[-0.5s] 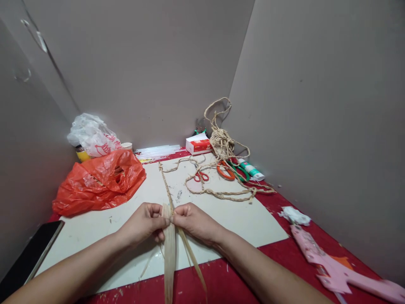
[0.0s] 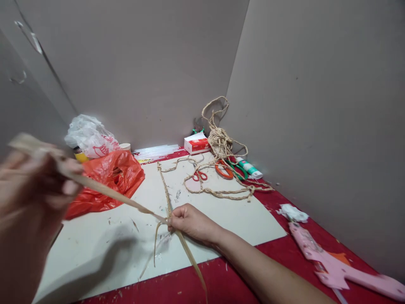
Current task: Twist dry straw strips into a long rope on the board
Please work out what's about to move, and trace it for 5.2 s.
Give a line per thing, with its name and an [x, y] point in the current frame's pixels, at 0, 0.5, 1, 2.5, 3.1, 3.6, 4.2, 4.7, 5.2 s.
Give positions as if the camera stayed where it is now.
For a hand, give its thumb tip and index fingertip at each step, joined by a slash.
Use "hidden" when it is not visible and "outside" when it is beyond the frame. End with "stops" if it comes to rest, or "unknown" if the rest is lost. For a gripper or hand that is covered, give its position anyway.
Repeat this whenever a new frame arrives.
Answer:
flat dry straw strip: [134, 236] [98, 221] [165, 248] hidden [95, 230] stops
right hand: [169, 224]/[169, 232] [168, 221]/[174, 230] [166, 219]/[180, 227] [168, 223]/[178, 229] [165, 220]/[178, 228] [165, 221]/[177, 230] [164, 219]/[165, 231] stops

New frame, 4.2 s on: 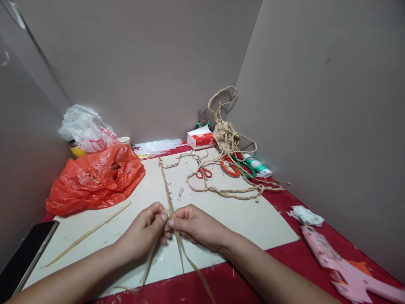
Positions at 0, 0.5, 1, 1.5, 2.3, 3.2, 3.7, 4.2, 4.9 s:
left hand: [169, 212]/[166, 221] [170, 218]/[170, 225] [170, 222]/[167, 227] [163, 213]/[159, 215] [166, 221]/[161, 225] [170, 217]/[165, 226] [168, 219]/[162, 227] [168, 221]/[162, 232] [165, 219]/[163, 231]
right hand: [166, 222]/[166, 234] [167, 221]/[166, 234] [166, 222]/[166, 237] [166, 220]/[166, 238] [166, 219]/[168, 235] [166, 224]/[163, 236] [168, 227]/[172, 237] [170, 231]/[174, 243] [162, 226]/[168, 236]

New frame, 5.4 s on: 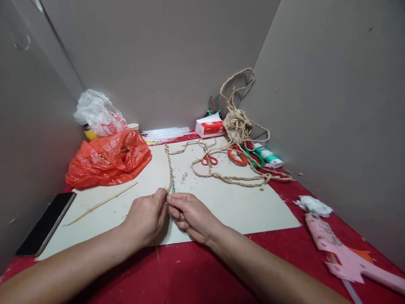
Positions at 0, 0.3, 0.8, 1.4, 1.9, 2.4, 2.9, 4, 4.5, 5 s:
left hand: [165, 202]/[166, 204] [172, 202]/[174, 190] [168, 189]/[172, 181] [168, 204]/[167, 209] [174, 200]/[167, 212] [173, 199]/[171, 213] [173, 199]/[171, 213] [171, 199]/[171, 212] [172, 201]/[169, 213] [170, 198]/[168, 212]
right hand: [165, 196]/[172, 207] [172, 192]/[177, 200] [170, 196]/[172, 204] [168, 202]/[173, 212] [169, 209]/[174, 214] [175, 197]/[173, 200] [178, 207]/[185, 218] [177, 205]/[176, 211] [176, 205]/[172, 209] [177, 203]/[170, 195]

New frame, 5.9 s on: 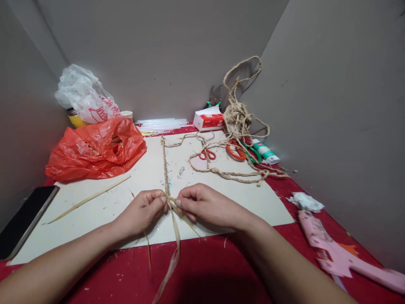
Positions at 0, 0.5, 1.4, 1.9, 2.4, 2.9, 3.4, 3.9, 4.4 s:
left hand: [169, 197]/[166, 212] [169, 202]/[161, 216] [166, 207]/[161, 217] [161, 207]/[160, 217] [168, 212]/[171, 217] [165, 212]/[169, 213] [164, 207]/[167, 214] [165, 207]/[162, 218] [165, 208]/[162, 221]
right hand: [175, 204]/[180, 215] [167, 213]/[167, 219] [161, 212]/[164, 220] [162, 203]/[168, 215] [165, 208]/[170, 218] [160, 206]/[167, 218] [160, 206]/[163, 217] [166, 210]/[173, 222] [171, 214]/[177, 230]

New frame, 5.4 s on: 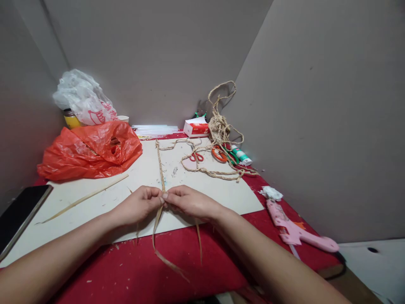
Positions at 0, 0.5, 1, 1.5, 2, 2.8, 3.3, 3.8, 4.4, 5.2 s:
left hand: [170, 201]/[168, 209] [162, 202]/[164, 213] [156, 220]/[160, 216] [164, 190]/[164, 187] [170, 200]/[169, 210] [171, 200]/[165, 210] [173, 200]/[167, 205] [172, 204]/[170, 209] [173, 211]/[177, 210] [167, 207]/[169, 215]
right hand: [159, 195]/[167, 209] [165, 201]/[168, 211] [163, 201]/[172, 211] [167, 200]/[168, 206] [169, 204]/[170, 215] [169, 218]/[171, 229] [176, 208]/[179, 219] [167, 200]/[175, 215] [164, 204]/[171, 222] [168, 208]/[168, 217]

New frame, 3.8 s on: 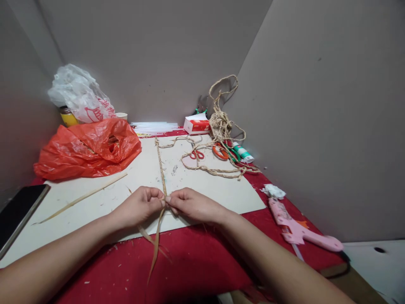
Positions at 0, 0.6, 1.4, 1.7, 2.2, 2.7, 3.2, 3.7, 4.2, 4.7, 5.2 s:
twisted straw rope: [163, 180] [164, 180] [162, 183] [160, 181] [148, 156] [150, 168] [153, 181] [158, 179] [156, 176] [160, 177] [157, 175]
flat dry straw strip: [84, 197] [84, 197] [84, 197] [84, 197] [84, 197] [78, 196] [164, 218] [172, 210] [177, 246] [196, 249] [158, 255]
right hand: [166, 200]/[175, 215] [163, 203]/[170, 223] [167, 207]/[167, 217] [170, 208]/[176, 219] [138, 177]/[133, 174] [104, 176]/[109, 179] [157, 175]/[164, 169] [165, 177]/[168, 175] [165, 209]/[164, 200] [170, 217]/[173, 214] [161, 219]/[162, 222]

